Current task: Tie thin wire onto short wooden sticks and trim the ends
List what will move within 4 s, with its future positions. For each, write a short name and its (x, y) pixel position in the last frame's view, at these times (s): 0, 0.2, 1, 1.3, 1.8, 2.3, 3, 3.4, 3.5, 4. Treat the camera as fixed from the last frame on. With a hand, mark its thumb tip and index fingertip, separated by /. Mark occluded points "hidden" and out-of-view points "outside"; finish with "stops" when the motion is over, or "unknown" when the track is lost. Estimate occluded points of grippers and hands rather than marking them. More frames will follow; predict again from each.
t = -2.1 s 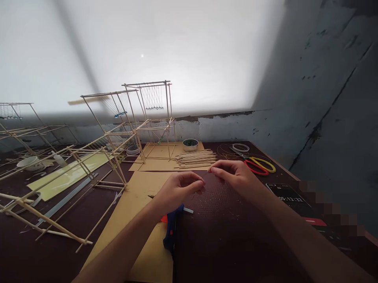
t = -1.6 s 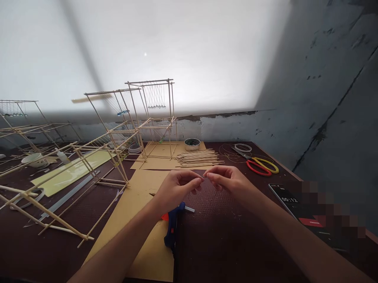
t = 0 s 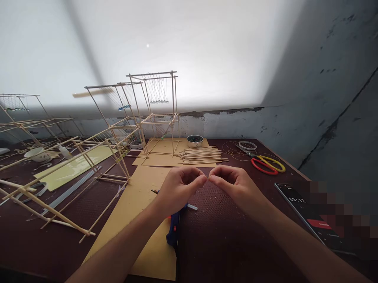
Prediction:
short dark thin wire: (208, 178) (207, 174) (203, 161) (200, 168) (197, 176) (202, 185) stops
long pale thin wire: (232, 150) (232, 150) (232, 150) (232, 150) (232, 150) (232, 150) (224, 151) (224, 150) (225, 150) (228, 150)
left hand: (208, 176)/(206, 183) (205, 173)/(202, 180) (179, 154)/(178, 161) (176, 153)/(175, 158) (177, 153)/(175, 159) (184, 166)/(183, 171) stops
right hand: (208, 175)/(211, 182) (212, 171)/(215, 178) (228, 165)/(229, 170) (229, 175)/(230, 179) (237, 179)/(238, 181) unknown

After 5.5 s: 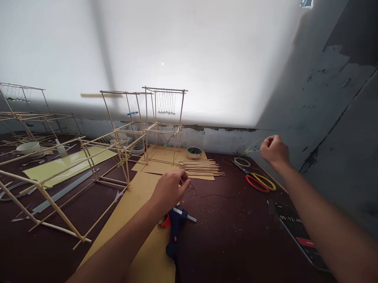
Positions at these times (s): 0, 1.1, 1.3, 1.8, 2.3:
long pale thin wire: hidden (224, 201) (226, 197) (231, 198) (222, 208)
left hand: (190, 180)/(188, 183) (201, 181)/(201, 181) (198, 173)/(197, 186) (197, 171)/(199, 180) (197, 173)/(199, 182)

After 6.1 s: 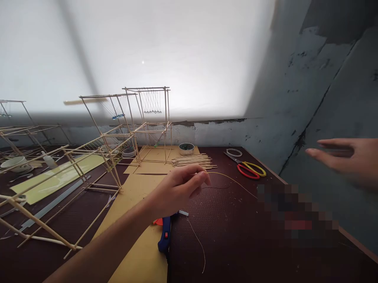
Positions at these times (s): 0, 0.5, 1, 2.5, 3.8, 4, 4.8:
short dark thin wire: (213, 187) (213, 187) (213, 187) (194, 191) (195, 184) stops
long pale thin wire: (210, 175) (226, 167) (214, 164) (207, 186) (203, 183) (204, 182) (201, 187)
left hand: (208, 172)/(209, 186) (227, 167)/(227, 177) (179, 164)/(180, 172) (179, 197)/(175, 201) (193, 184)/(192, 188) (194, 185)/(193, 184) (195, 175)/(196, 174)

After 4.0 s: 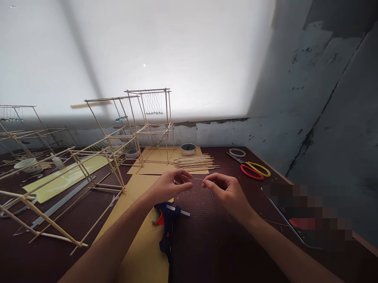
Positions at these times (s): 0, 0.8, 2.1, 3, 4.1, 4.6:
long pale thin wire: (205, 182) (202, 187) (203, 190) (202, 195) (203, 186) (202, 183)
left hand: (195, 185)/(194, 184) (196, 175)/(197, 174) (200, 181)/(196, 182) (199, 180)/(198, 181) (202, 182)/(201, 183) (197, 176)/(196, 177)
right hand: (205, 180)/(204, 185) (202, 187)/(200, 190) (201, 183)/(198, 189) (200, 184)/(199, 193) (204, 181)/(196, 188) (202, 181)/(203, 194)

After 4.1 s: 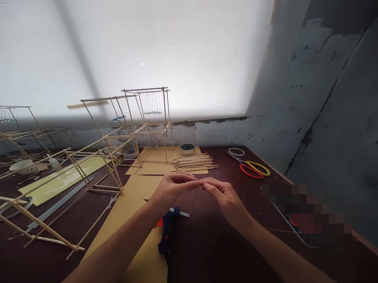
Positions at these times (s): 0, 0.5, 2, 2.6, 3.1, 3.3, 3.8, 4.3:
short dark thin wire: (199, 186) (196, 180) (172, 162) (171, 162) (166, 161) (167, 161) (167, 161) (191, 153)
long pale thin wire: (202, 187) (200, 184) (202, 170) (203, 168) (203, 168) (203, 168) (204, 168) (207, 158)
left hand: (200, 183)/(199, 184) (195, 176)/(194, 178) (159, 157)/(159, 158) (156, 157)/(157, 158) (149, 156)/(149, 157) (148, 157)/(148, 157) (149, 158)/(150, 160) (176, 145)/(181, 152)
right hand: (203, 182)/(194, 189) (201, 182)/(201, 194) (214, 170)/(214, 173) (216, 170)/(216, 173) (217, 171)/(216, 174) (217, 171)/(217, 174) (219, 171)/(217, 174) (216, 158)/(211, 164)

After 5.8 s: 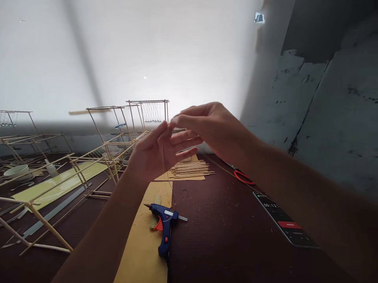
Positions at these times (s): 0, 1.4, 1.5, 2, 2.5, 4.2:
scissors with red and yellow handles: (241, 175) (241, 175) (241, 175) (241, 175) (241, 175) (245, 165)
long pale thin wire: (166, 157) (193, 218) (194, 218) (197, 208) (198, 207) (205, 202)
left hand: (168, 117)/(186, 131) (193, 173)/(193, 189) (194, 173)/(194, 190) (193, 180)/(189, 193) (198, 182)/(195, 192) (195, 185)/(198, 196)
right hand: (174, 123)/(174, 133) (200, 173)/(199, 181) (200, 175)/(198, 182) (197, 178)/(197, 186) (199, 181)/(197, 186) (243, 157)/(245, 159)

